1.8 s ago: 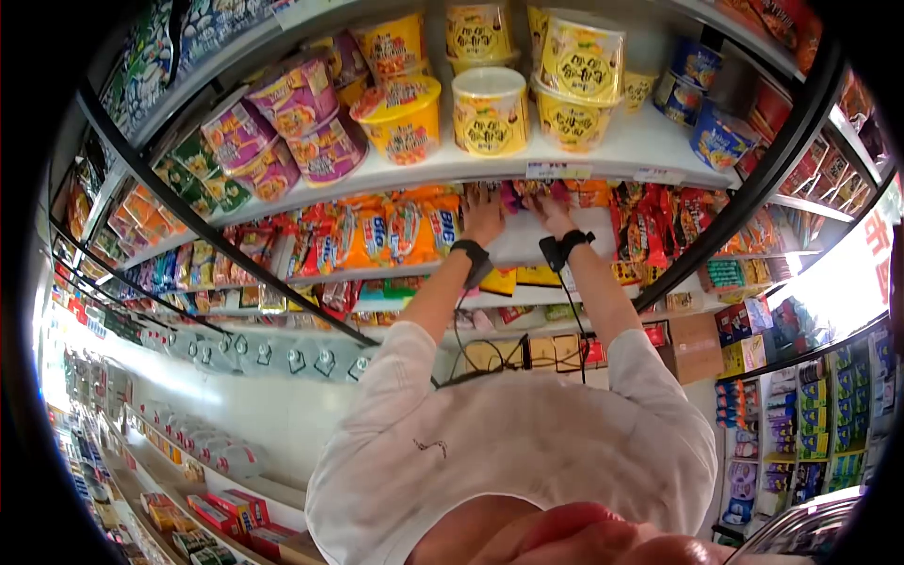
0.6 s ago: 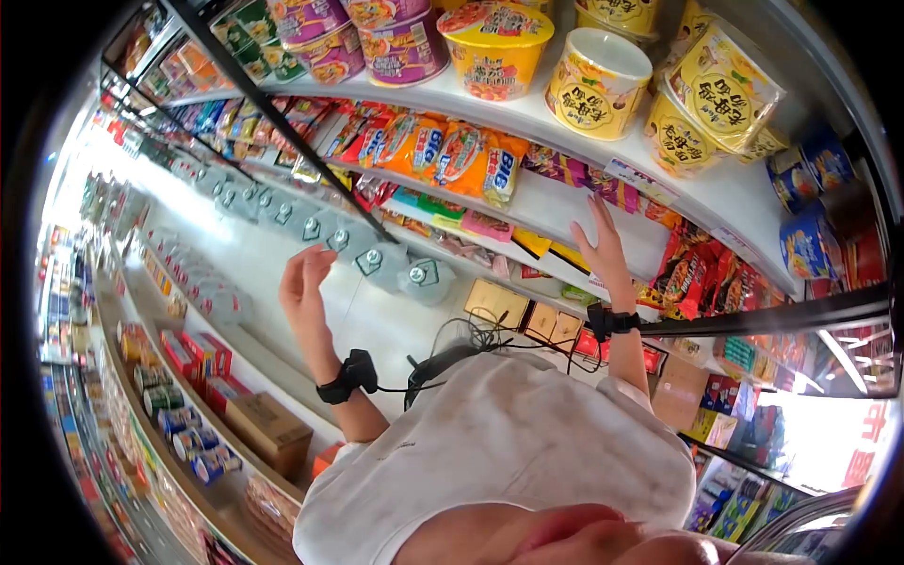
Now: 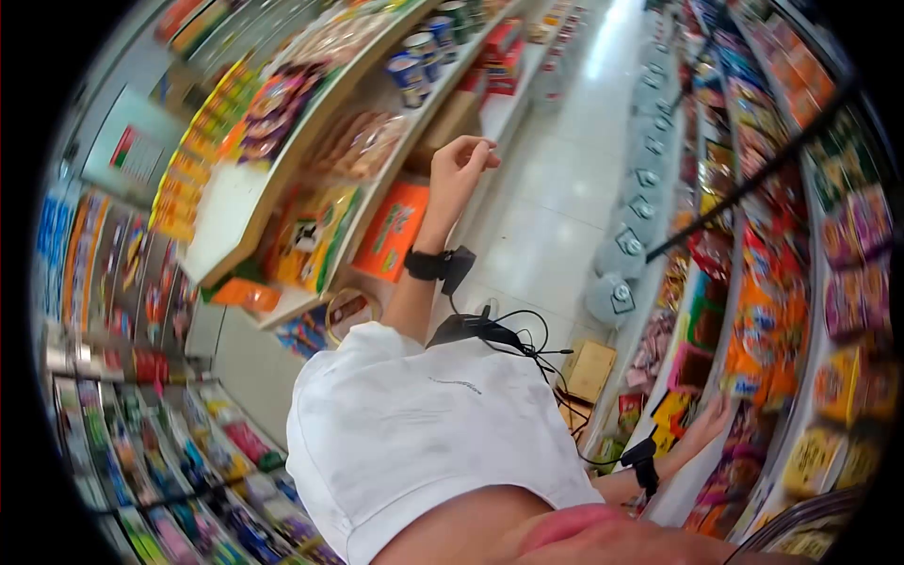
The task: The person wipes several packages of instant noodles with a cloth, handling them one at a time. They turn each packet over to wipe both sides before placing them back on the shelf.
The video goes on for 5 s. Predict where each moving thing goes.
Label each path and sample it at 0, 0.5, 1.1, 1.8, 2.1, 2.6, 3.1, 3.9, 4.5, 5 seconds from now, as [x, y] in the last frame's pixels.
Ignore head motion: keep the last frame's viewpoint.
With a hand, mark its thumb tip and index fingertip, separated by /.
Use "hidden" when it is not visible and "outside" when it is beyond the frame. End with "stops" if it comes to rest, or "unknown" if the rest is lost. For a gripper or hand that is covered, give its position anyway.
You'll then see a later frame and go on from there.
purple instant noodle packet: [268, 113] [268, 113] [260, 112] [247, 117] [243, 118] [248, 128] [284, 125] [393, 64] [509, 63] [571, 74]
purple instant noodle packet: hidden [297, 71] [297, 71] [300, 67] [288, 82] [317, 43] [357, 53] [484, 35] [592, 75] [630, 119]
left hand: [486, 145]/[495, 148] [317, 107]/[328, 109] [286, 88]/[255, 92] [233, 123]/[239, 120] [235, 121]/[237, 124] [240, 146]/[237, 150] [267, 130]/[267, 141] [375, 64]/[379, 70] [507, 75]/[502, 64] [558, 80]/[574, 58]
right hand: [717, 395]/[726, 388] [580, 196]/[585, 190] [453, 99]/[453, 100] [306, 57]/[305, 37] [285, 78]/[279, 61] [316, 20]/[311, 30] [351, 36]/[349, 41] [486, 32]/[481, 21] [598, 67]/[608, 55] [667, 107]/[664, 115]

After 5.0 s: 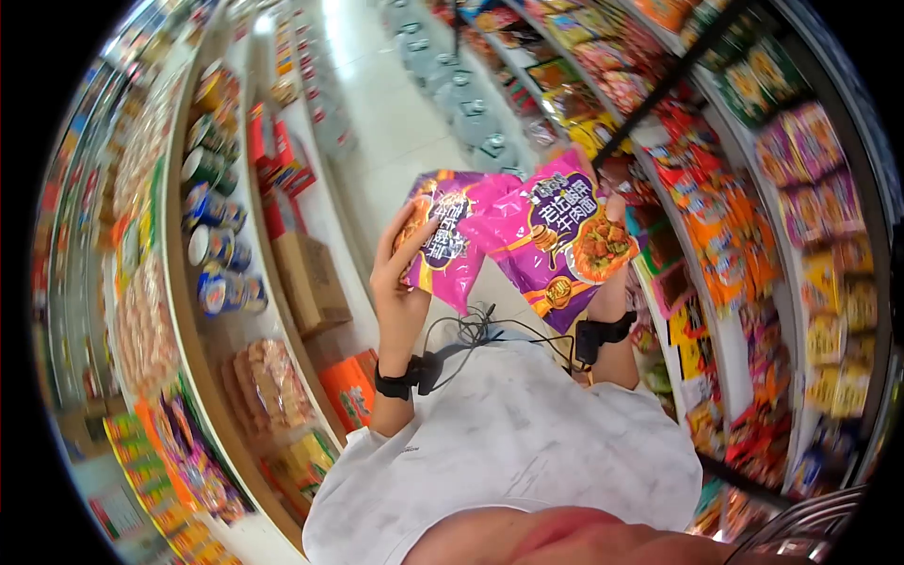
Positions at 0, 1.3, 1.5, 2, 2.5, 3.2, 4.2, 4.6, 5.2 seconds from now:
purple instant noodle packet: [444, 234] [660, 411] [684, 426] [743, 394] [775, 355] [757, 330] [756, 331] [761, 342] [761, 324]
purple instant noodle packet: [554, 237] [681, 478] [684, 496] [687, 483] [715, 433] [740, 422] [741, 418] [742, 420] [765, 401]
left hand: [439, 262]/[439, 220] [648, 429]/[667, 404] [675, 438]/[691, 420] [735, 407]/[747, 387] [774, 370]/[782, 349] [765, 323]/[774, 316] [766, 324]/[769, 319] [767, 335]/[771, 331] [767, 382]/[768, 372]
right hand: [620, 228]/[606, 223] [701, 489]/[700, 489] [697, 506]/[697, 505] [695, 492]/[698, 490] [726, 444]/[730, 439] [744, 424]/[751, 421] [748, 418]/[752, 415] [746, 421]/[752, 418] [762, 416]/[769, 412]

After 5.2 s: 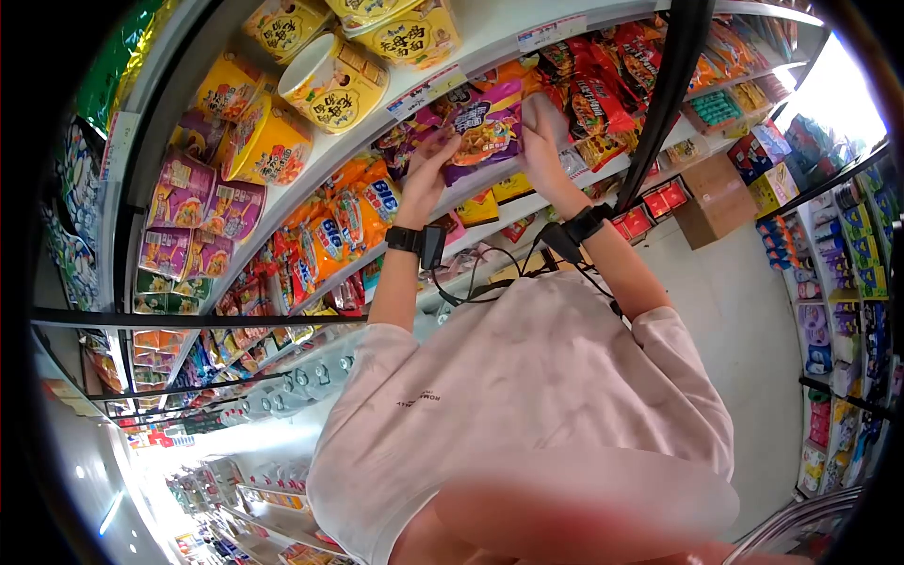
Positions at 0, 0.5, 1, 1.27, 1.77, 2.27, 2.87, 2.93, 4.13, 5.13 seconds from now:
purple instant noodle packet: [483, 131] [494, 120] [449, 110] [447, 120] [453, 119] [453, 119] [453, 119] [453, 119] hidden hidden
left hand: [455, 138]/[451, 128] [413, 107]/[419, 109] [429, 140]/[421, 129] [426, 164]/[423, 154] [358, 232]/[364, 225] [333, 323]/[340, 315] [393, 533]/[396, 521] [404, 559]/[407, 547] outside outside
right hand: [513, 123]/[515, 99] [506, 120]/[504, 113] [453, 94]/[452, 99] [444, 91]/[448, 95] [468, 88]/[469, 86] [473, 85]/[474, 68] [485, 93]/[478, 81] [471, 113]/[467, 104] outside outside

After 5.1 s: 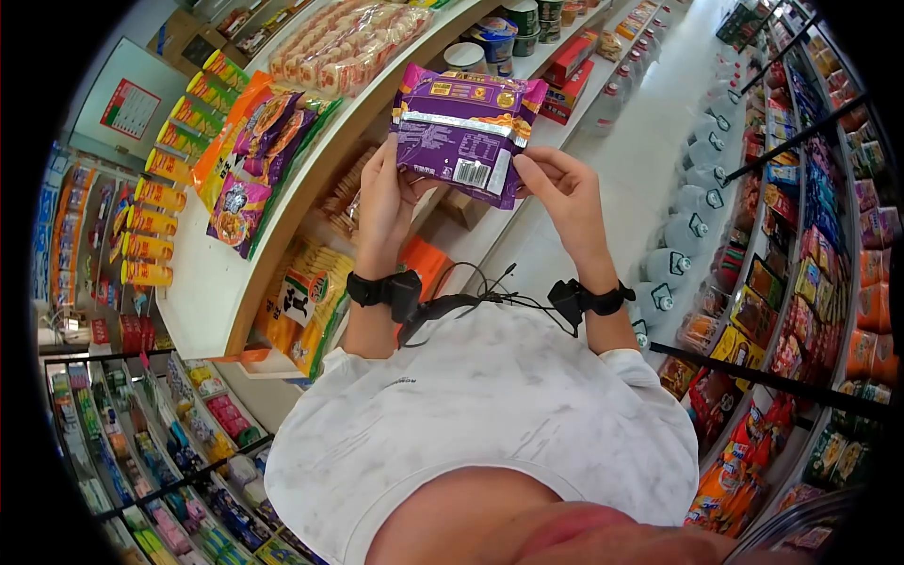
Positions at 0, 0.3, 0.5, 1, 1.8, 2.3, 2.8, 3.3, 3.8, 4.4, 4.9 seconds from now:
purple instant noodle packet: [466, 134] [368, 92] [374, 108] [404, 115] [552, 203] [689, 457] [660, 499] [646, 507] [606, 550] [610, 560] outside
purple instant noodle packet: [270, 123] [270, 123] [270, 123] [261, 123] [243, 107] [524, 115] [727, 309] [747, 324] [698, 473] [646, 537] [626, 564]
left hand: [389, 136]/[421, 135] [385, 132]/[401, 126] [453, 168]/[460, 138] [279, 119]/[249, 117] [239, 128]/[233, 121] [447, 167]/[488, 142] [686, 329]/[709, 327] [726, 319]/[735, 344] [693, 445]/[716, 446] [639, 544]/[669, 536] outside/[642, 563]
right hand: [521, 164]/[511, 157] [517, 132]/[508, 110] [501, 122]/[487, 104] [499, 131]/[494, 116] [578, 236]/[551, 195] [663, 445]/[678, 402] [656, 528]/[670, 502] [635, 543]/[653, 522] outside/[619, 555] outside/[608, 564] outside

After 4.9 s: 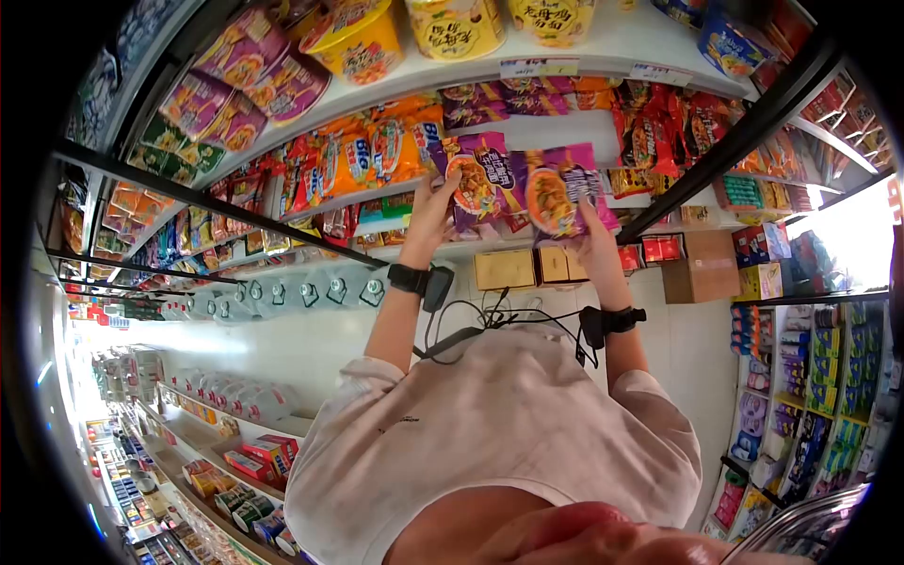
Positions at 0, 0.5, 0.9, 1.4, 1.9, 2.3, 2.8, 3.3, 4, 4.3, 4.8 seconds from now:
purple instant noodle packet: [562, 192] [559, 146] [547, 139] stops
purple instant noodle packet: [477, 178] [481, 141] stops
left hand: [457, 173]/[454, 167] [500, 158]/[492, 129] [504, 164]/[505, 139] [504, 192]/[498, 163] [498, 183]/[495, 166] [505, 196]/[501, 162] [505, 199]/[503, 163] [504, 206]/[506, 166] [481, 204]/[463, 187] [362, 316]/[352, 309] [353, 552]/[348, 546]
right hand: [584, 200]/[574, 195] [567, 157]/[570, 159] [542, 150]/[550, 162] [520, 179]/[529, 160] [517, 179]/[525, 158] [511, 180]/[515, 158] [518, 185]/[521, 157] [521, 181]/[527, 152] [528, 190]/[531, 158] [498, 203]/[493, 170] [451, 206]/[456, 181]

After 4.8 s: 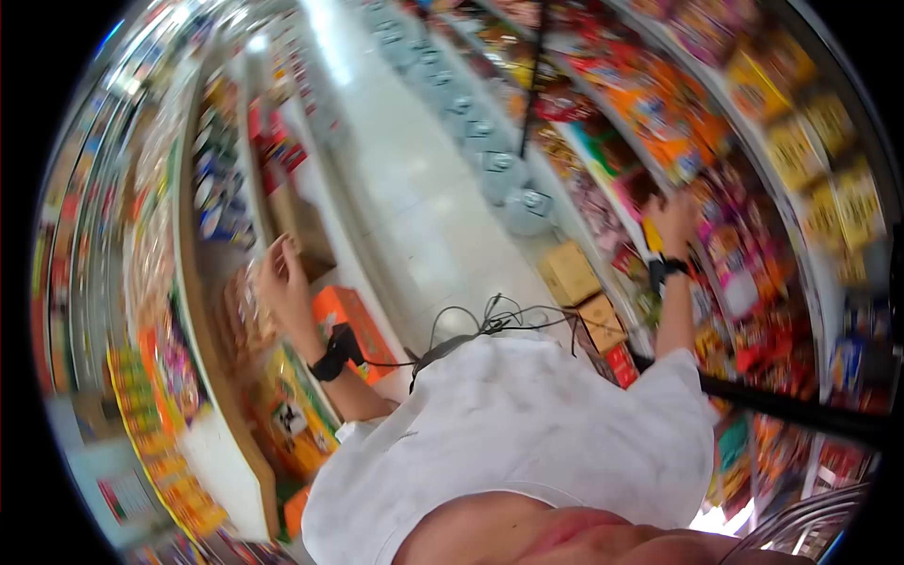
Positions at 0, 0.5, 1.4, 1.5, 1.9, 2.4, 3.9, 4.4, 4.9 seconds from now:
purple instant noodle packet: [181, 384] [181, 384] [183, 394] [185, 392] [188, 386] [176, 413] [175, 389] [230, 239] [519, 184]
purple instant noodle packet: [167, 343] [167, 343] [167, 343] [167, 343] [167, 343] [166, 344] [138, 249] [261, 132] [619, 252]
left hand: [288, 243]/[289, 235] [212, 338]/[211, 336] [183, 403]/[181, 418] [182, 399]/[182, 423] [190, 378]/[174, 397] [175, 426]/[174, 414] [170, 417]/[168, 394] [224, 289]/[199, 266] [526, 258]/[524, 204]
right hand: [656, 197]/[674, 194] [662, 176]/[673, 185] [273, 227]/[274, 227] [236, 246]/[236, 246] [167, 313]/[150, 311] [175, 329]/[158, 335] [147, 258]/[150, 274] [265, 149]/[231, 172] [653, 267]/[638, 245]

